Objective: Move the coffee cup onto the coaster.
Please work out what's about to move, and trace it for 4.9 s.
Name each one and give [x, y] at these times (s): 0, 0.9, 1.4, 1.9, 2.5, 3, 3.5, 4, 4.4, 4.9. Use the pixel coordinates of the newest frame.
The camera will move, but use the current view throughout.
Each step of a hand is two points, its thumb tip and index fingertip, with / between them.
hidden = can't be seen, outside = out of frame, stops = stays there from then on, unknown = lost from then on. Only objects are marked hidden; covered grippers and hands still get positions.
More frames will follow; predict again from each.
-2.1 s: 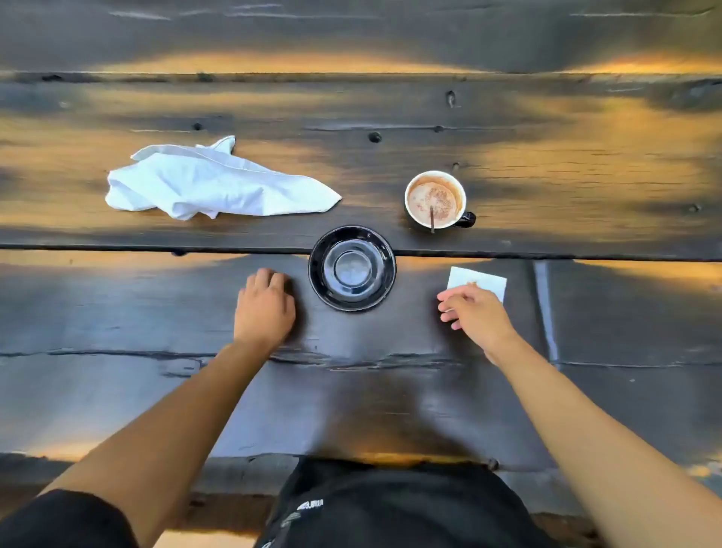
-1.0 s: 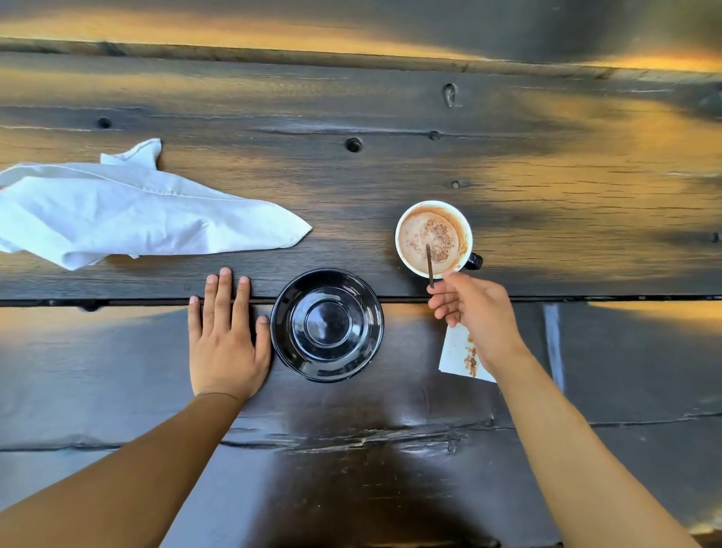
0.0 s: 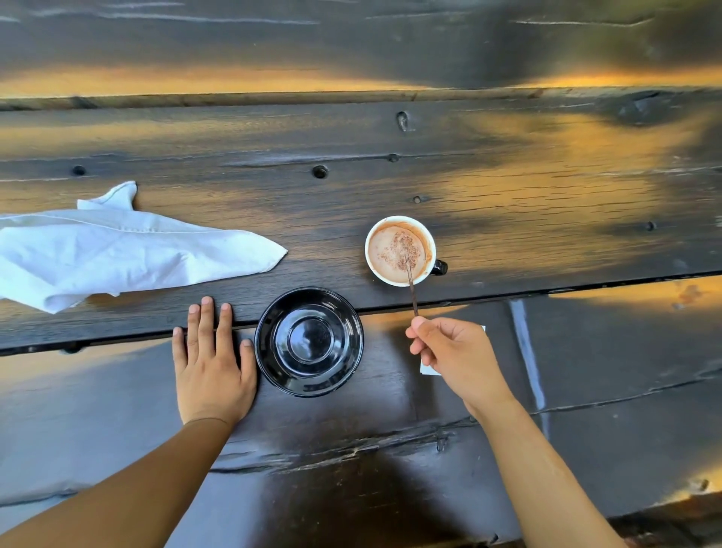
thin brown coffee stirrer: [411, 287] [453, 374] [453, 371] [451, 377] stops
black coffee cup with white interior: [400, 251] [400, 251] [400, 251] [400, 251] [400, 251] [383, 268] [324, 322] [307, 338] stops
right hand: [416, 321]/[407, 340] [461, 412]/[450, 425] [460, 405]/[466, 436] [459, 256]/[446, 255] [437, 260]/[440, 283] [423, 278]/[429, 305] [369, 317]/[384, 347] [352, 330]/[367, 356] [351, 332]/[366, 358] [354, 332]/[354, 355]

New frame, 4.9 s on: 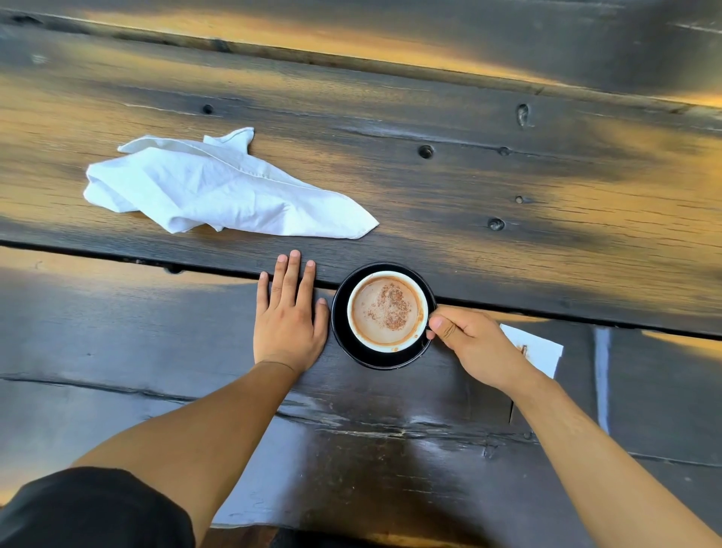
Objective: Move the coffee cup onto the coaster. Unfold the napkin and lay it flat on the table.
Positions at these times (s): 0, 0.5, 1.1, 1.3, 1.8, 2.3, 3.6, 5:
white cloth napkin: [220, 190] [220, 190] [220, 190] [220, 190] [220, 190] [220, 190] [220, 190] [181, 208]
left hand: [317, 299]/[304, 262] [317, 299]/[304, 262] [317, 299]/[305, 263] [316, 299]/[304, 262] [317, 300]/[305, 264] [313, 301]/[309, 266] [61, 339]/[48, 365] [63, 115]/[75, 127]
right hand: [433, 317]/[429, 339] [428, 309]/[422, 329] [435, 309]/[429, 324] [433, 309]/[426, 319] [463, 320]/[449, 309] [447, 355]/[435, 342] [218, 359]/[203, 353] [310, 211]/[317, 212]

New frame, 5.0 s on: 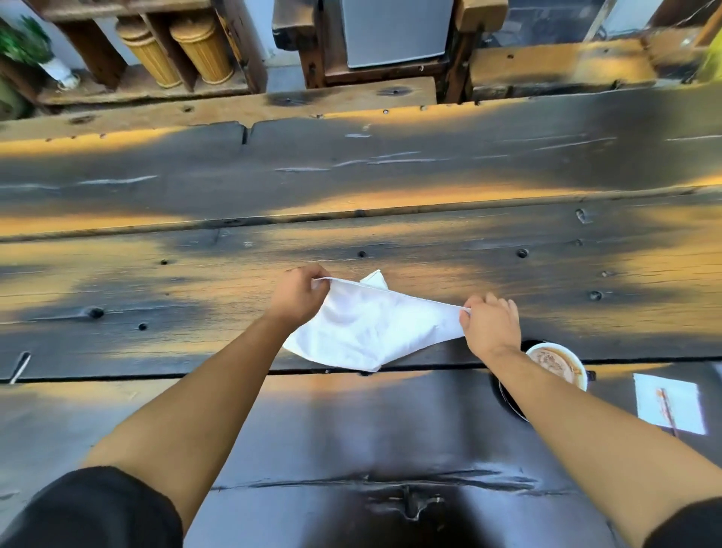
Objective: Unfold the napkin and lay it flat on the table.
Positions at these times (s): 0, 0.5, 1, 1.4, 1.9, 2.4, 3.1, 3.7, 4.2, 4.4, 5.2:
white cloth napkin: [370, 324] [341, 360] [305, 259] [296, 163] [330, 323] [343, 389] [345, 399] stops
left hand: [324, 280]/[329, 285] [217, 343]/[227, 355] [142, 210]/[152, 216] [60, 157]/[92, 149] [220, 415]/[220, 392] [237, 519]/[236, 510] [236, 460]/[237, 453] [266, 343]/[263, 320] [267, 338]/[259, 312] stops
right hand: [468, 310]/[468, 310] [452, 361]/[458, 374] [423, 175]/[418, 178] [479, 110]/[475, 91] [446, 398]/[438, 394] [460, 519]/[446, 505] [401, 444]/[395, 436] [272, 341]/[274, 321] [276, 335]/[289, 308] [314, 331]/[328, 302] [270, 315]/[283, 293]

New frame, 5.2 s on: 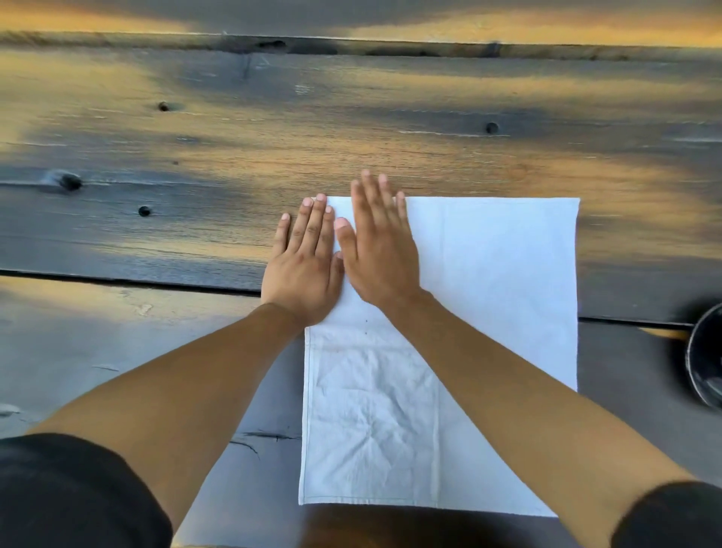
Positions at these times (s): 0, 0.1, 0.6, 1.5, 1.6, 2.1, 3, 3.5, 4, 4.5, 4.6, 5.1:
left hand: [338, 252]/[324, 207] [338, 255]/[325, 207] [338, 251]/[323, 208] [335, 250]/[322, 207] [337, 251]/[323, 208] [341, 251]/[325, 205] [337, 330]/[325, 285] [335, 330]/[326, 286] [344, 332]/[325, 283] [323, 411]/[317, 366] [328, 411]/[316, 365] [330, 414]/[317, 367]
right hand: [347, 219]/[363, 184] [330, 230]/[342, 195] [474, 239]/[498, 196] [384, 245]/[400, 201] [427, 246]/[449, 201] [499, 239]/[526, 200] [522, 324]/[550, 286] [354, 324]/[363, 284] [507, 330]/[535, 290] [332, 407]/[338, 363] [344, 412]/[350, 366] [517, 421]/[544, 380]

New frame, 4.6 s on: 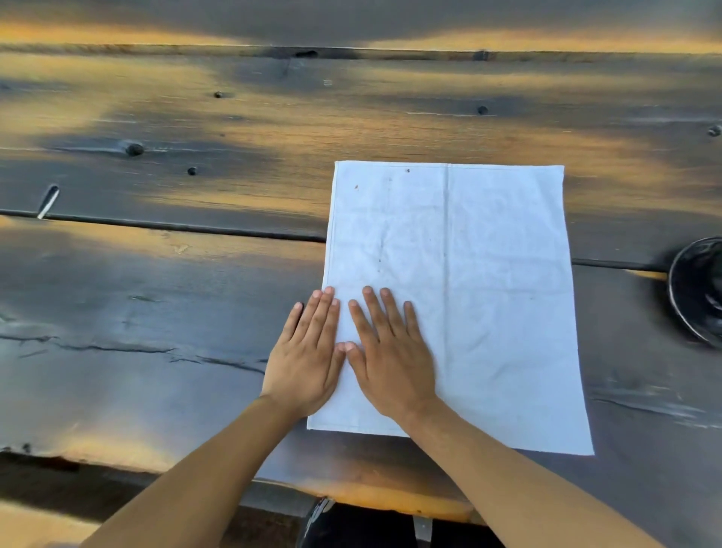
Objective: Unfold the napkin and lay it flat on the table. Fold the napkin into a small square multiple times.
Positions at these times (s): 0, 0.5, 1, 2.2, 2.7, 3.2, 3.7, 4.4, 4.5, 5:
white cloth napkin: [447, 294] [447, 294] [447, 294] [447, 294] [448, 294] [453, 289] [453, 256] [440, 231] [440, 231] [443, 224]
left hand: [338, 340]/[329, 301] [340, 342]/[330, 300] [339, 342]/[331, 302] [323, 411]/[309, 390] [318, 417]/[316, 435] [298, 381]/[306, 360] [309, 243]/[315, 258] [332, 160]/[335, 174] [333, 159]/[334, 174] [338, 143]/[337, 160]
right hand: [354, 340]/[361, 301] [516, 351]/[540, 317] [358, 342]/[366, 303] [583, 438]/[606, 402] [600, 449]/[610, 464] [626, 414]/[611, 386] [619, 261]/[607, 258] [571, 186]/[567, 188] [571, 186]/[566, 188] [579, 179]/[571, 188]

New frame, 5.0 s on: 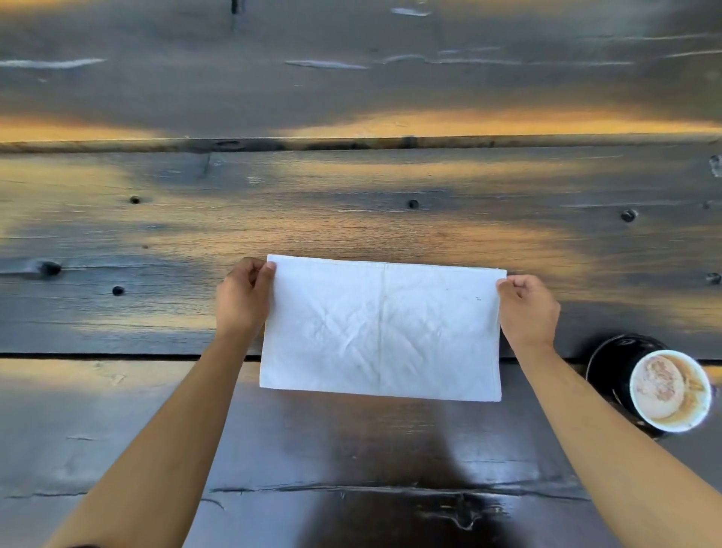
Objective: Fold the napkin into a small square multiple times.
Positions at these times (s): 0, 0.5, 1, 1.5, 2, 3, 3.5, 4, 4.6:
left hand: [267, 261]/[269, 274] [261, 265]/[256, 267] [293, 296]/[287, 257] [294, 291]/[286, 255] [292, 289]/[286, 255] [282, 322]/[279, 284] [276, 352]/[266, 312] stops
right hand: [505, 281]/[500, 285] [495, 273]/[498, 275] [279, 281]/[294, 249] [440, 297]/[462, 262] [311, 276]/[327, 245] [329, 319]/[348, 280] [369, 360]/[388, 319] [356, 357]/[380, 316] [431, 366]/[456, 328]

